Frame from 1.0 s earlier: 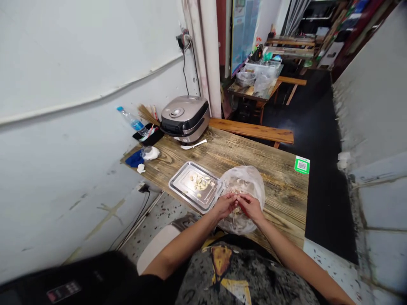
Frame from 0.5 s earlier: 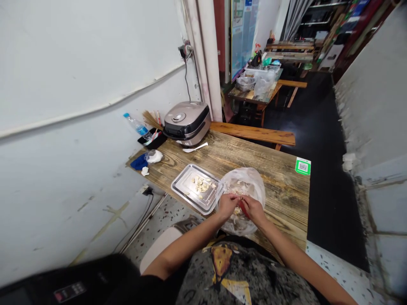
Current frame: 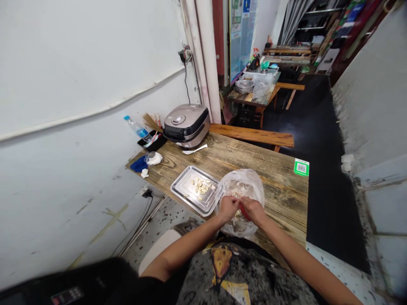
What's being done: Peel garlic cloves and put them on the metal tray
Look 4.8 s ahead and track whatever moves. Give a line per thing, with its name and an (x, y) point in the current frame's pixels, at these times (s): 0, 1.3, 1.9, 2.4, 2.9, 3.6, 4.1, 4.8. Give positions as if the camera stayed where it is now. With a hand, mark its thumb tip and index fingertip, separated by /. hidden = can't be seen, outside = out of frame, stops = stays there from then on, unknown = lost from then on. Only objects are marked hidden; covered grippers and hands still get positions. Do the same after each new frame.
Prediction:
left hand: (239, 201)/(241, 206) (242, 197)/(245, 198) (240, 197)/(244, 199) (241, 198)/(243, 199) (244, 199)/(246, 199) (245, 197)/(246, 197) stops

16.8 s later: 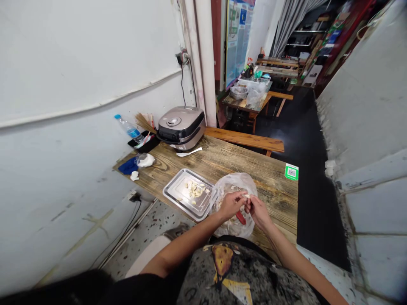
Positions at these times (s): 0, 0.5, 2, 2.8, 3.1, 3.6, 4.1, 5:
left hand: (245, 199)/(248, 193) (246, 197)/(247, 195) (247, 199)/(249, 199) (249, 198)/(250, 199) (247, 197)/(249, 197) (248, 199)/(249, 198) (246, 200)/(250, 199) (242, 200)/(243, 200)

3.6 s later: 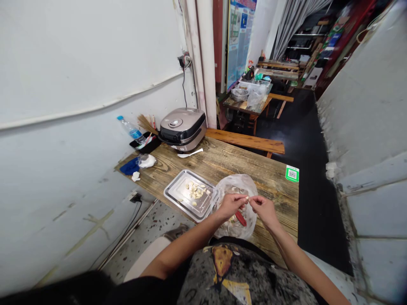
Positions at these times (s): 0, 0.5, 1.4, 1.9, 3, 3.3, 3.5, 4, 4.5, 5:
garlic clove: (247, 199) (246, 200) (243, 201) (242, 204) (222, 199) (194, 192) (195, 189) hidden hidden hidden
garlic clove: hidden hidden hidden hidden hidden hidden hidden (236, 205) (239, 205) (228, 205)
left hand: (248, 200)/(250, 199) (247, 201)/(250, 200) (242, 201)/(244, 201) (242, 199)/(243, 206) (224, 199)/(224, 202) (196, 197)/(196, 194) (198, 197)/(198, 191) (236, 206)/(238, 206) (238, 208)/(241, 212) (230, 208)/(232, 204)

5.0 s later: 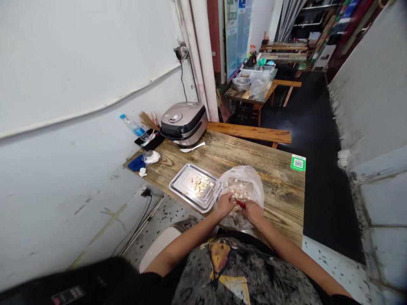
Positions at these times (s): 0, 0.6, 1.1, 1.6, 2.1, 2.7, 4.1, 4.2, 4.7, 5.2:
red-handled metal opener: (241, 204) (274, 199) (266, 207) stops
garlic clove: (231, 197) (232, 196) (234, 197) (241, 197) (244, 196) (242, 201) hidden hidden hidden hidden
garlic clove: hidden hidden hidden hidden hidden hidden hidden hidden (229, 197) (240, 192)
left hand: (233, 199)/(236, 195) (233, 198)/(235, 196) (237, 198)/(237, 196) (240, 199)/(243, 198) (242, 197)/(245, 196) (240, 203)/(244, 205) (225, 207)/(229, 206) (222, 204)/(227, 204) (227, 201)/(230, 200) (238, 192)/(239, 192)
right hand: (245, 207)/(245, 205) (276, 203)/(275, 206) (269, 205)/(268, 202) (242, 197)/(240, 202) (244, 196)/(241, 198) (245, 202)/(243, 207) (237, 204)/(235, 202) (235, 202)/(233, 202) (231, 195)/(229, 196) (242, 193)/(240, 193)

